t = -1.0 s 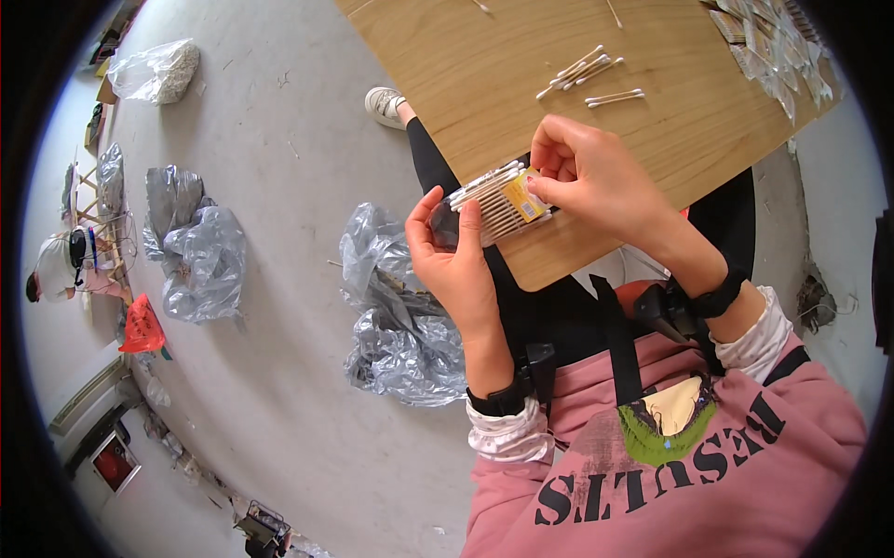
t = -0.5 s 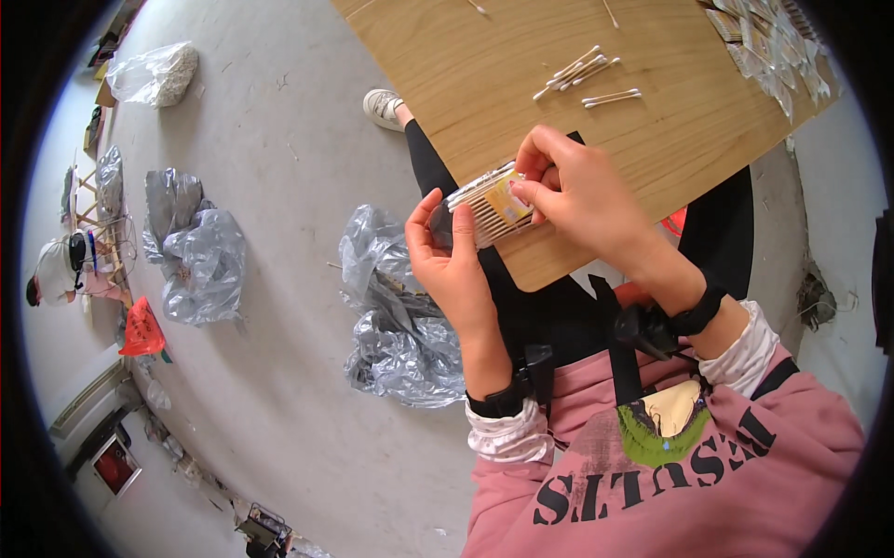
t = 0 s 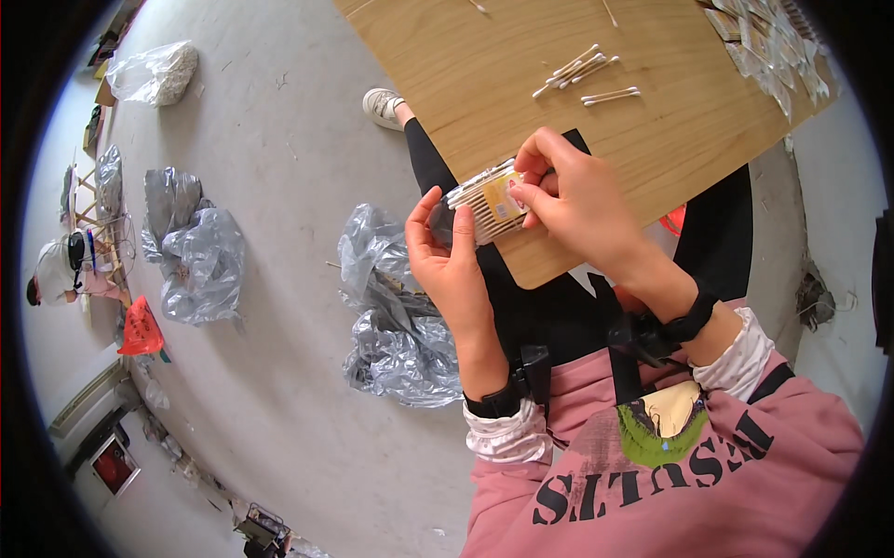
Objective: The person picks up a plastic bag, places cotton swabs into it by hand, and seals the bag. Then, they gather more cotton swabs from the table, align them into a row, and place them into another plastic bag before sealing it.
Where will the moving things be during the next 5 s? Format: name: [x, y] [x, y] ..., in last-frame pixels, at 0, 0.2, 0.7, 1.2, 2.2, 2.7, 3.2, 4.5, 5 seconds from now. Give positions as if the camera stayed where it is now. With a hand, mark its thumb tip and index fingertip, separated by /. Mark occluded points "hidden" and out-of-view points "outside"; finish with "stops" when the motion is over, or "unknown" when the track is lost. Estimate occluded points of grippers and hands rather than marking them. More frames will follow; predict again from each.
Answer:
yellow paper label: [503, 198] [498, 200] [491, 206] [489, 206] [481, 212] stops
single cotton swab: [609, 13] [609, 13] [609, 13] [609, 13] [609, 13] [609, 13] [609, 13] outside hidden
left hand: [460, 204]/[433, 189] [460, 203]/[433, 188] [460, 206]/[432, 191] [459, 205]/[431, 190] [447, 212]/[426, 198] [496, 249]/[464, 175] [530, 223]/[500, 156] [627, 132]/[582, 88] [634, 130]/[587, 84]
right hand: [513, 186]/[525, 176] [509, 189]/[521, 173] [507, 194]/[518, 184] [512, 192]/[514, 188] [538, 161]/[507, 121] [590, 140]/[527, 107] [563, 116]/[546, 50] outside outside

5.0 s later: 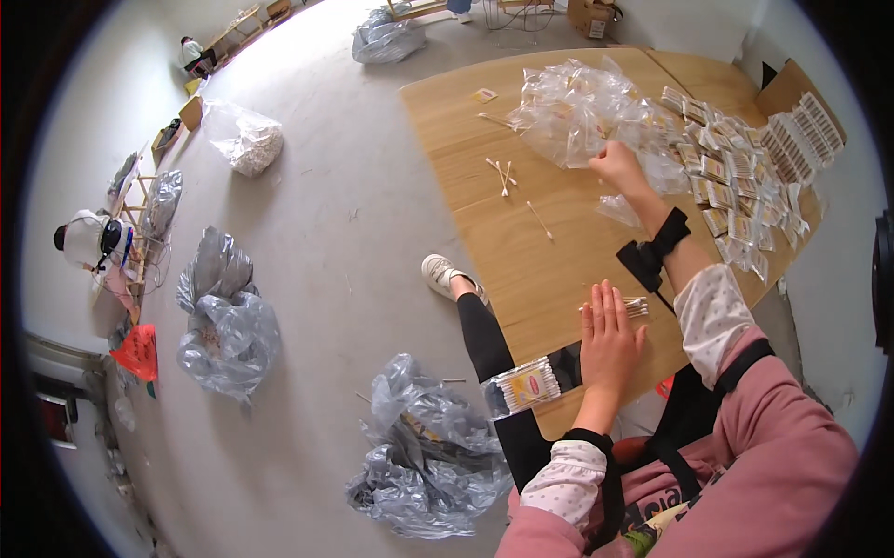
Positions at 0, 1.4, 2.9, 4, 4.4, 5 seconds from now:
small bunch of cotton swabs: [501, 174] [630, 290] hidden hidden hidden hidden
few wooden cotton swabs: [496, 120] [496, 120] [496, 120] [578, 272] [576, 280] hidden
left hand: [642, 323]/[614, 289] [636, 323]/[602, 284] [646, 331]/[609, 297] [625, 331]/[592, 293] [623, 329]/[597, 279] [614, 336]/[591, 287]
right hand: [588, 166]/[598, 167] [618, 286]/[614, 281] [531, 194]/[534, 189] [584, 274]/[580, 268] [651, 280]/[644, 266] [648, 296]/[642, 281]

